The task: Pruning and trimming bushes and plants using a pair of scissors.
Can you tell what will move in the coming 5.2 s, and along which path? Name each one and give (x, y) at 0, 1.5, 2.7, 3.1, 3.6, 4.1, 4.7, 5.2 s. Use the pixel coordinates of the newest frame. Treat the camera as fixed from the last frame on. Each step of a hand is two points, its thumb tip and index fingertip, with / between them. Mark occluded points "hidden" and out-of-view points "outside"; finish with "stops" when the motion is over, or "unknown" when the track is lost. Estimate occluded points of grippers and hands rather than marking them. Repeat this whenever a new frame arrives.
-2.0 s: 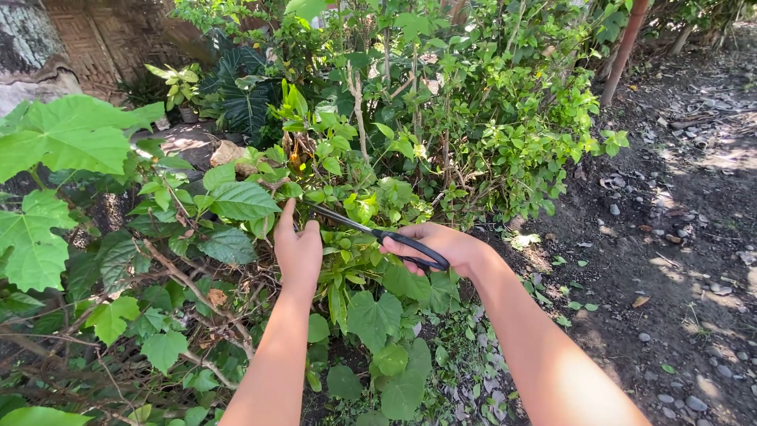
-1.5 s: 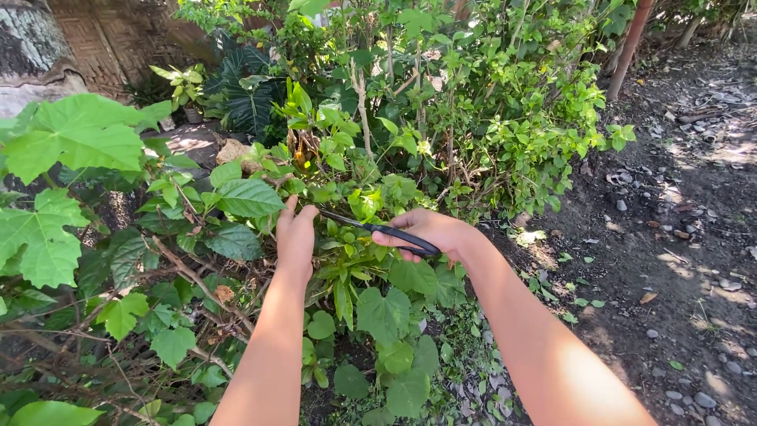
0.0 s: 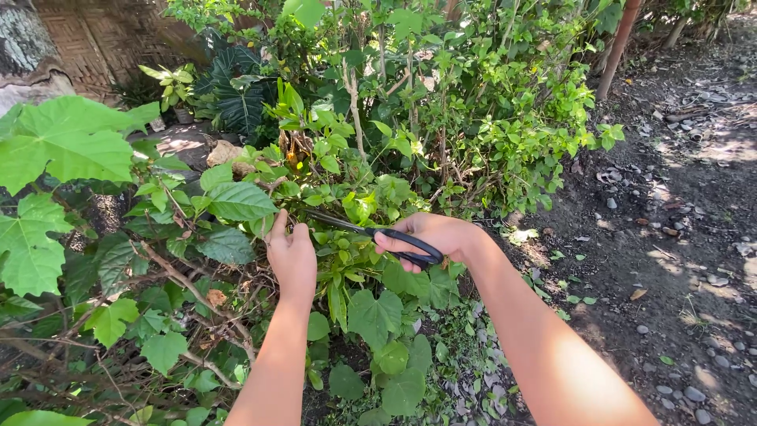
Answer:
black-handled scissors: (377, 234) (374, 244) (438, 266) (447, 263) (461, 236) (368, 224) (351, 183) (388, 167)
left hand: (300, 225)/(283, 212) (304, 240)/(294, 217) (326, 243)/(310, 229) (333, 250)/(316, 238) (330, 254)/(320, 243) (325, 271)/(308, 249) (341, 250)/(327, 241) (333, 203)/(317, 202)
right hand: (375, 238)/(382, 257) (374, 249)/(380, 268) (443, 280)/(440, 280) (448, 276)/(445, 284) (457, 244)/(458, 256) (366, 235)/(368, 249) (352, 180)/(350, 204) (385, 176)/(385, 190)

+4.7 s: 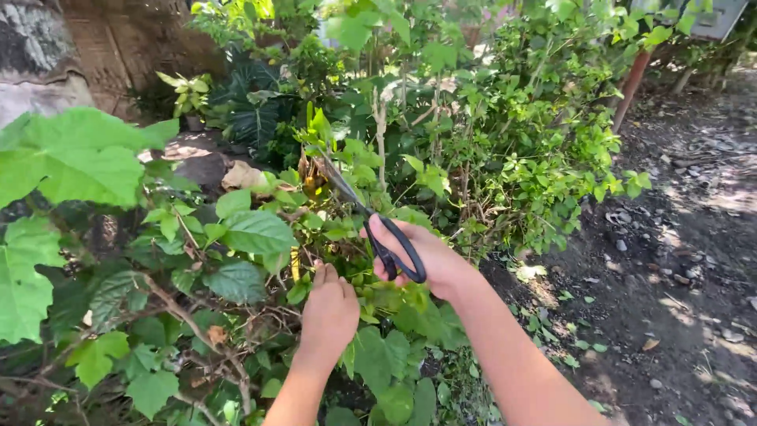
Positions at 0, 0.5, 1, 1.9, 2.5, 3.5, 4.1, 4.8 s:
black-handled scissors: (369, 218) (414, 207) (410, 250) (392, 236) (378, 237) (384, 227) (391, 235) (376, 231)
left hand: (341, 281)/(327, 267) (343, 233)/(325, 227) (331, 193)/(329, 174) (340, 177)/(337, 168) (338, 180)/(338, 178) (335, 179)/(332, 178) (335, 181)/(330, 180) (339, 181)/(338, 178)
right hand: (373, 218)/(363, 238) (412, 219)/(405, 229) (410, 255)/(403, 275) (393, 233)/(378, 253) (385, 232)/(365, 257) (403, 207)/(364, 238) (389, 225)/(373, 248) (371, 224)/(369, 258)

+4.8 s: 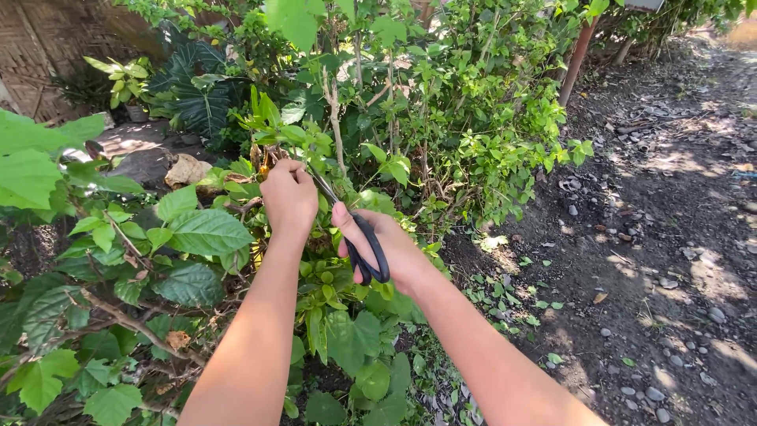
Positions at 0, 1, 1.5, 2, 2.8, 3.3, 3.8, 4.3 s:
black-handled scissors: (343, 213) (339, 230) (330, 244) (332, 228) (323, 233) (326, 232) (343, 236) (383, 296)
left hand: (301, 170)/(300, 167) (332, 182)/(345, 203) (304, 174)/(308, 192) (302, 173)/(294, 203) (231, 190)/(230, 178) (234, 192)/(231, 180) (257, 182)/(243, 171) (214, 201)/(223, 193)
right hand: (336, 206)/(340, 242) (334, 279)/(339, 226) (341, 275)/(352, 257) (360, 244)/(317, 302) (345, 234)/(308, 287) (345, 239)/(319, 286) (367, 229)/(312, 276) (411, 297)/(329, 357)

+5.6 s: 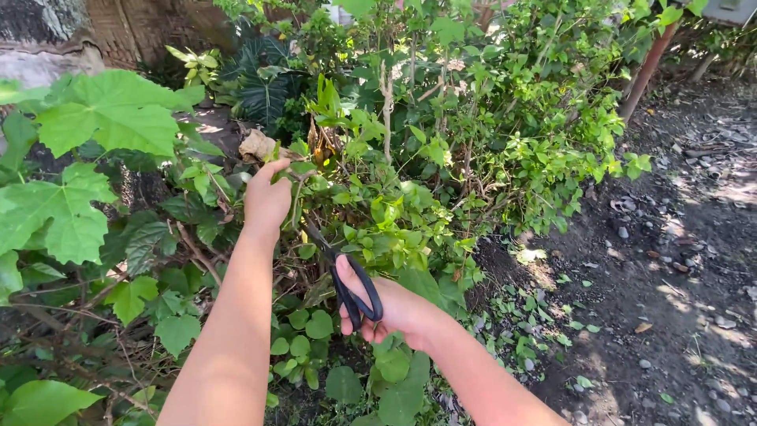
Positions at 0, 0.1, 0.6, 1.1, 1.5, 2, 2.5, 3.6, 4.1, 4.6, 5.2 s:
black-handled scissors: (334, 257) (333, 254) (371, 256) (364, 238) (351, 233) (355, 246) (388, 237) (368, 235) (351, 247) (337, 243) (344, 246)
left hand: (286, 180)/(288, 162) (287, 185)/(288, 164) (294, 195)/(294, 167) (295, 203)/(281, 199) (287, 202)/(283, 203) (286, 202)/(286, 206) (298, 183)/(291, 178) (298, 181)/(301, 180) (296, 192)/(301, 184) (296, 195)/(298, 177) (297, 195)/(293, 178)
right hand: (344, 257)/(348, 317) (346, 254)/(346, 316) (386, 267)/(400, 310) (374, 251)/(403, 292) (352, 246)/(385, 278) (357, 263)/(382, 279) (404, 263)/(426, 275) (368, 250)/(393, 273) (352, 277)/(384, 288) (331, 272)/(378, 288) (347, 258)/(358, 297)

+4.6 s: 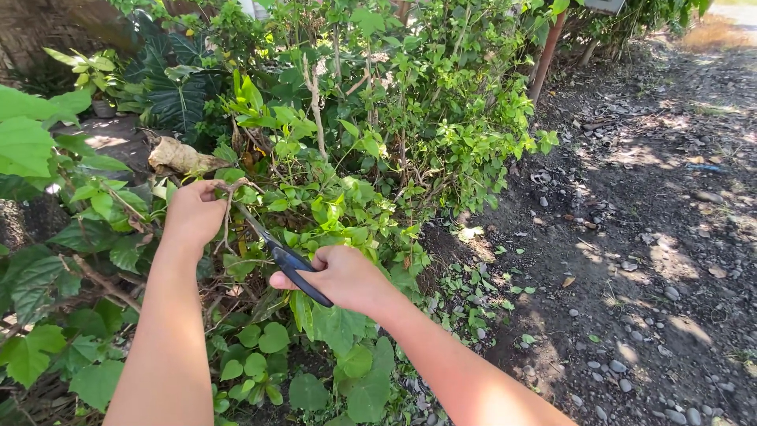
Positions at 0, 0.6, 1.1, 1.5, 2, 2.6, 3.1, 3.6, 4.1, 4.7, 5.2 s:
black-handled scissors: (279, 251) (288, 253) (292, 259) (290, 260) (300, 253) (300, 249) (301, 247) (296, 249) (328, 238) (294, 196) (288, 190)
right hand: (277, 284)/(331, 290) (292, 266)/(310, 303) (288, 279)/(319, 306) (283, 285)/(328, 302) (303, 293)/(347, 290) (306, 284)/(348, 281) (306, 278)/(350, 278) (300, 277)/(344, 279) (339, 262)/(370, 266) (318, 190)/(317, 258) (297, 180)/(322, 239)

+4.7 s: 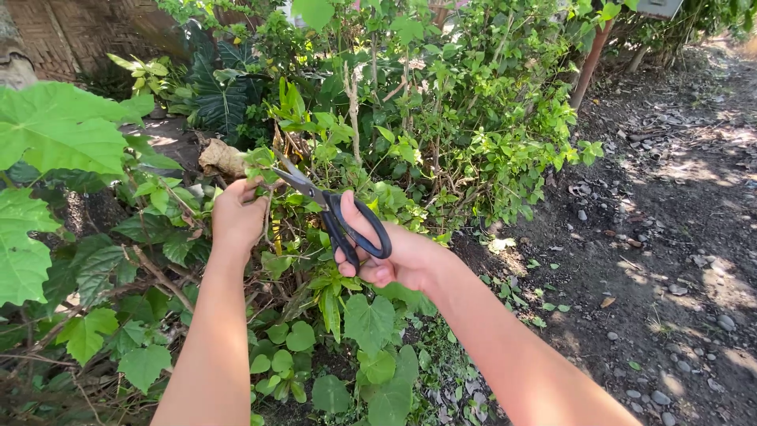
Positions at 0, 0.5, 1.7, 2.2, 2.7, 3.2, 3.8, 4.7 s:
black-handled scissors: (326, 200) (321, 193) (311, 177) (359, 225) (334, 228) (327, 229) (335, 240) (350, 253)
right hand: (350, 195)/(346, 261) (331, 184)/(351, 242) (310, 166)/(356, 206) (387, 225)/(398, 269) (351, 233)/(366, 274) (338, 235)/(352, 278) (344, 247)/(360, 287) (353, 259)/(374, 307)

